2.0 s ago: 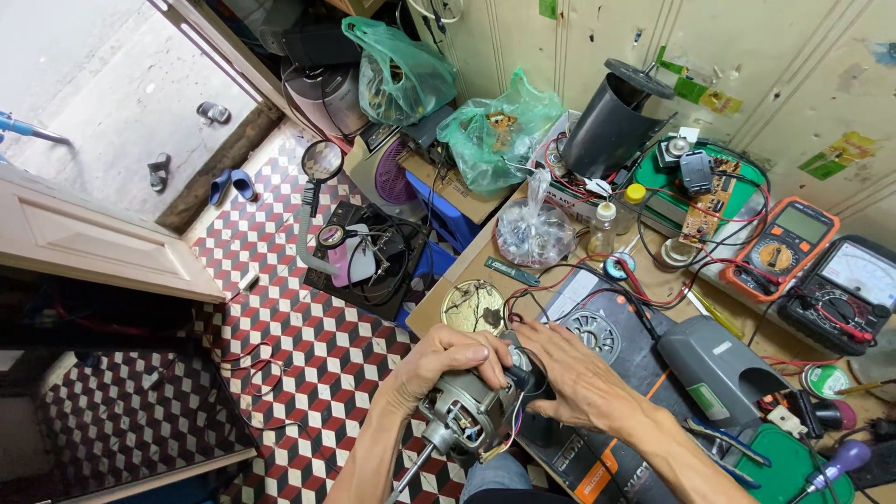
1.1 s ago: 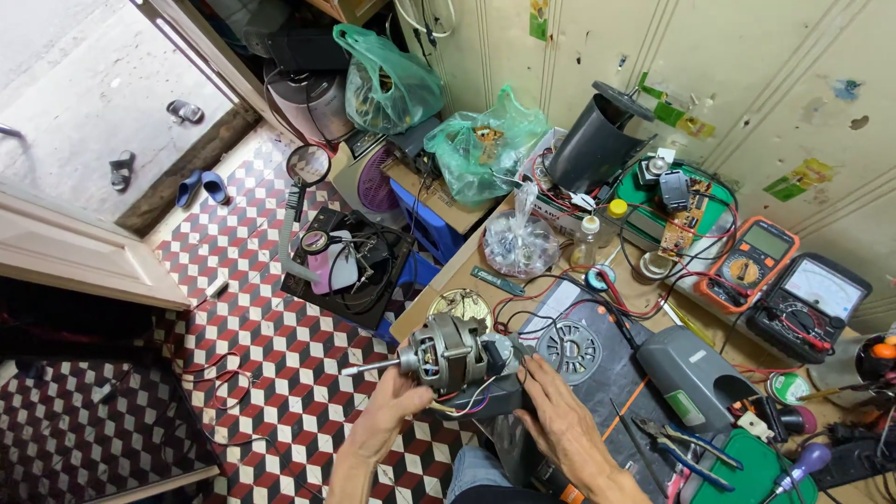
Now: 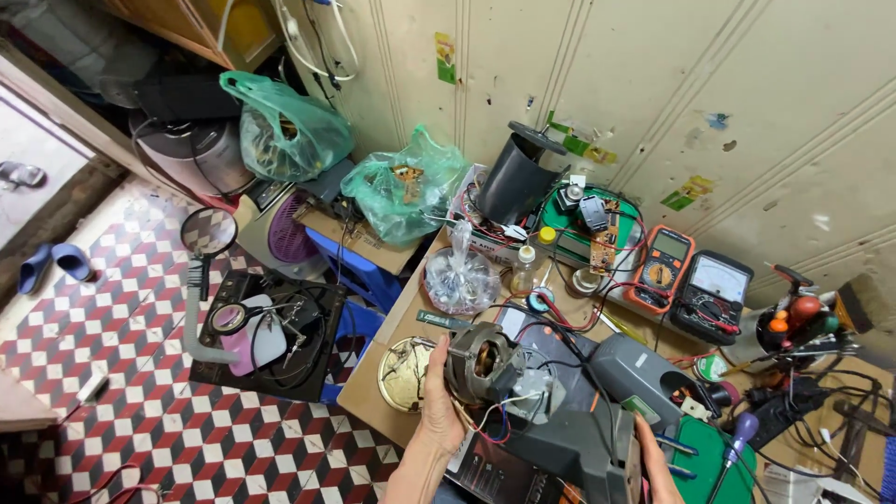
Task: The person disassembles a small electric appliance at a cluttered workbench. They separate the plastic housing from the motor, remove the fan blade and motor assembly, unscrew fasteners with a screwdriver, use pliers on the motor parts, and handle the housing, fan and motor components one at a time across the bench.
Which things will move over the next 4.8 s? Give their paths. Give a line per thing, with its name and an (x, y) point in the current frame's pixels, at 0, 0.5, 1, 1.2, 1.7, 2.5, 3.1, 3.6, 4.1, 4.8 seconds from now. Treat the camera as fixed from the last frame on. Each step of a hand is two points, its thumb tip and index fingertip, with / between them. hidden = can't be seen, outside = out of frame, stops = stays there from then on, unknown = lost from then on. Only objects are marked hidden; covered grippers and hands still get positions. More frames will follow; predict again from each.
fan motor with grey plastic stand: (497, 371) (550, 376) (533, 401) (533, 406) (543, 413) (550, 407) (523, 420) (519, 434) (524, 432) (527, 431)
left hand: (439, 341)/(476, 336) (506, 329)/(551, 335) (499, 368)/(536, 367) (497, 381)/(534, 378) (506, 384)/(536, 385) (497, 385)/(521, 380) (463, 407)/(473, 410) (466, 411)/(467, 421) (466, 414)/(470, 415) (473, 424)/(470, 424)

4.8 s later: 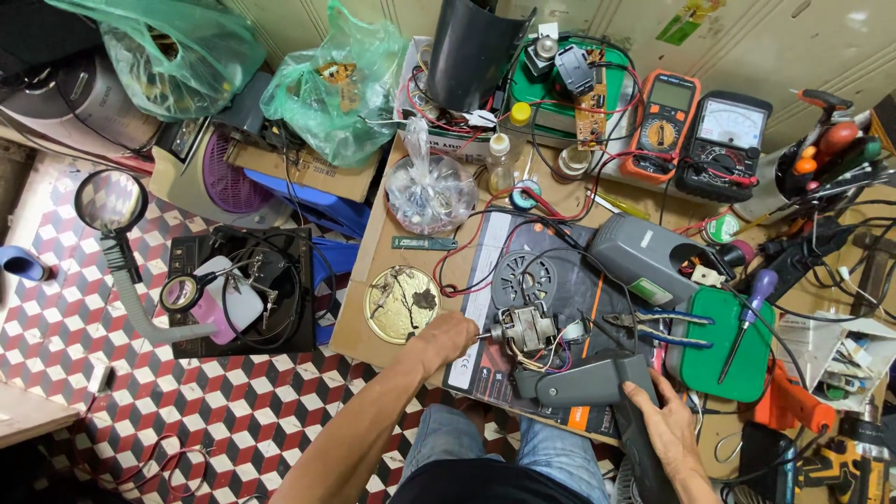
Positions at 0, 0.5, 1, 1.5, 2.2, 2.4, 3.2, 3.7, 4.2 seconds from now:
purple-handled screwdriver: (748, 316) (748, 316) (748, 316) (748, 316) (748, 316) (748, 316) (748, 316) (751, 317) (835, 300)
left hand: (473, 338)/(470, 339) (473, 343)/(466, 330) (465, 336)/(469, 335) (473, 344)/(467, 335) (473, 339)/(466, 339) (471, 338)/(467, 335) (476, 342)/(470, 330) (497, 348)/(489, 327) (595, 349)/(500, 353)
right hand: (629, 387)/(651, 370) (628, 385)/(646, 368) (624, 385)/(640, 367) (623, 386)/(643, 368) (625, 385)/(645, 368) (623, 382)/(641, 365) (679, 356)/(685, 347) (757, 278)/(780, 279) (850, 285)/(871, 280)

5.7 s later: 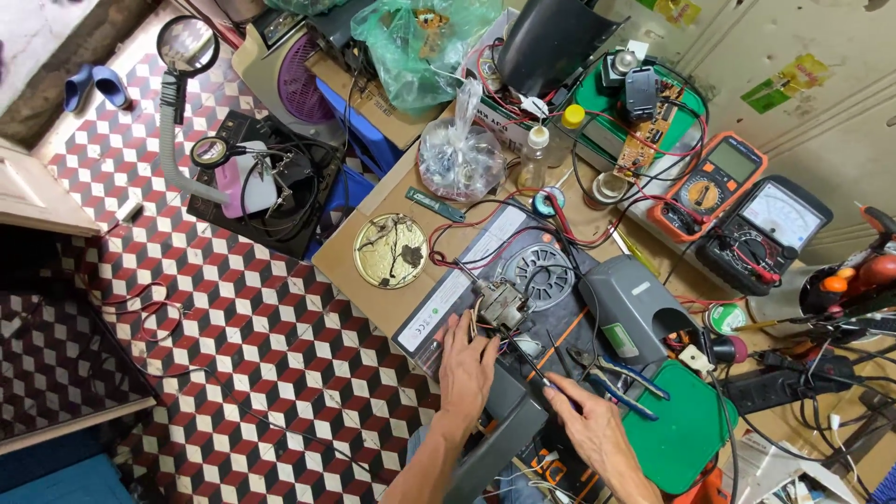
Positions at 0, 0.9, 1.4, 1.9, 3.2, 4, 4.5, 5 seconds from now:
purple-handled screwdriver: (543, 378) (541, 377) (534, 375) (534, 373) (534, 372) (527, 359) (527, 362) (534, 370)
left hand: (494, 342)/(486, 337) (492, 333)/(466, 305) (493, 332)/(469, 299) (488, 332)/(469, 302) (512, 370)/(507, 340) (494, 274)/(483, 288) (491, 275)/(477, 286) (490, 275)/(476, 285)
right hand: (550, 394)/(551, 377) (547, 388)/(544, 374) (544, 389)/(539, 378) (541, 392)/(543, 368) (544, 393)/(547, 373) (556, 392)/(537, 358) stops

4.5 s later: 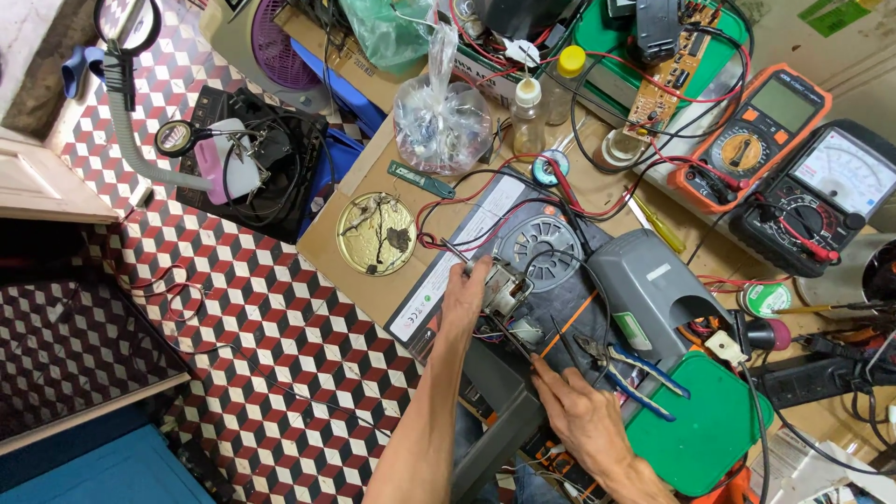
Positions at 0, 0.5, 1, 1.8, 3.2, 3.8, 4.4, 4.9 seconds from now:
fan motor with grey plastic stand: (501, 291) (501, 288) (501, 294) (503, 293) (516, 296) (516, 297) (509, 296) (487, 314)
purple-handled screwdriver: (528, 356) (535, 365) (571, 343) (570, 326) (565, 322) (582, 329) (583, 429) (629, 446)
left hand: (486, 259)/(474, 269) (485, 259)/(474, 267) (484, 253)/(473, 265) (483, 247)/(456, 258) (499, 235)/(504, 246) (509, 253)/(498, 240) (533, 320)/(487, 258) (509, 346)/(463, 271)
right hand: (538, 387)/(534, 355) (539, 385)/(539, 355) (575, 359)/(573, 329) (578, 350)/(572, 320) (572, 340)/(570, 320) (585, 343)/(587, 328) (570, 443)/(580, 431) (601, 450)/(611, 439)

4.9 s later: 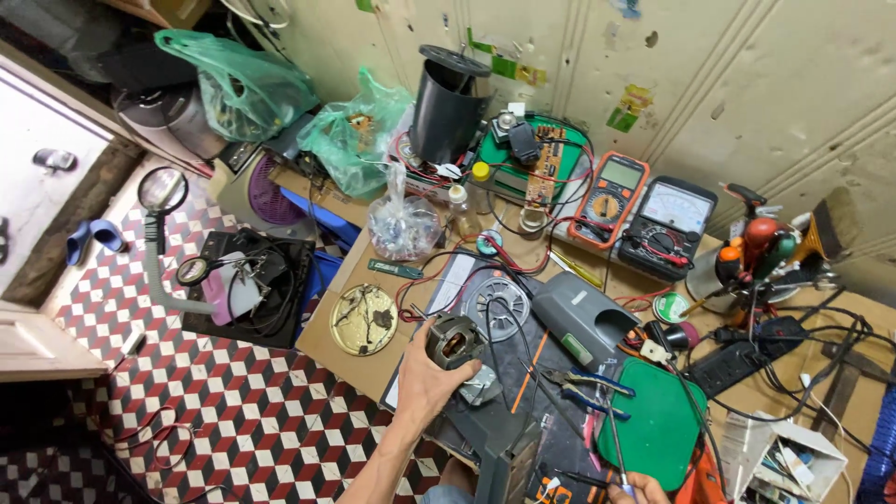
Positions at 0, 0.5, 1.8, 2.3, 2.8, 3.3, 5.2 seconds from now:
fan motor with grey plastic stand: (456, 347) (445, 361) (385, 414) (379, 417) (332, 420) (322, 423) hidden
purple-handled screwdriver: (622, 473) (686, 467) (684, 444) (684, 450) (707, 456) (500, 351) (397, 210)
flat box with green lid: (651, 423) (651, 423) (648, 414) (633, 417) (648, 469) (464, 382) (430, 312)
clear plastic bag of small parts: (402, 223) (402, 223) (402, 223) (402, 223) (402, 223) (402, 223) (383, 213)
left hand: (477, 367)/(434, 320) (463, 380)/(421, 335) (404, 434)/(359, 394) (397, 433)/(343, 392) (344, 436)/(299, 392) (332, 440)/(292, 395) unknown
right hand: (599, 484)/(605, 471) (650, 464)/(661, 481) (667, 436)/(695, 450) (662, 437)/(669, 449) (682, 477)/(707, 482) (502, 364)/(510, 352) (388, 217)/(392, 216)

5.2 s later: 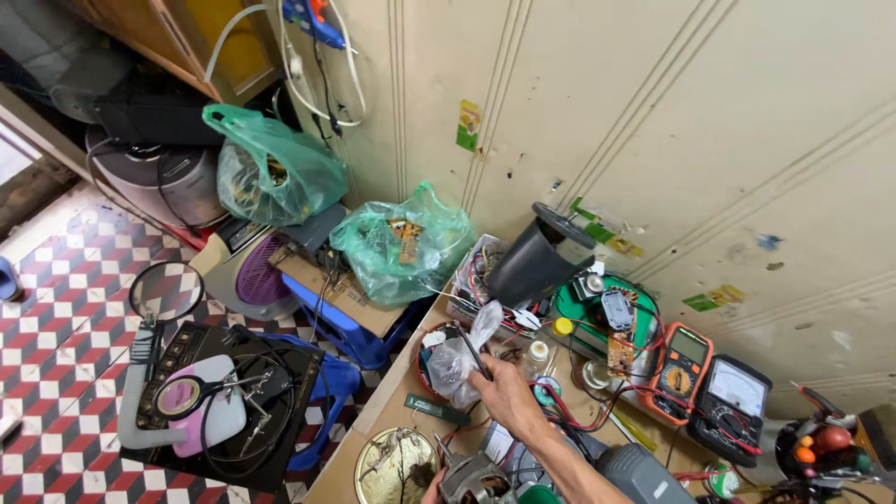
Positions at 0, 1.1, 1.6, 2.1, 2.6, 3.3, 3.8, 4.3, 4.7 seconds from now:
fan motor with grey plastic stand: hidden outside outside outside outside (523, 492) outside (515, 502) (512, 495)
purple-handled screwdriver: (479, 364) (417, 432) (482, 417) (507, 442) outside outside outside outside outside
clear plastic bag of small parts: (458, 361) (406, 465) (395, 503) stops
round red tin of components: (428, 367) (428, 367) (458, 386) (469, 418) stops
right hand: (471, 373)/(469, 368) (418, 448)/(412, 434) (486, 426)/(488, 429) (511, 450)/(503, 449) outside outside outside outside outside

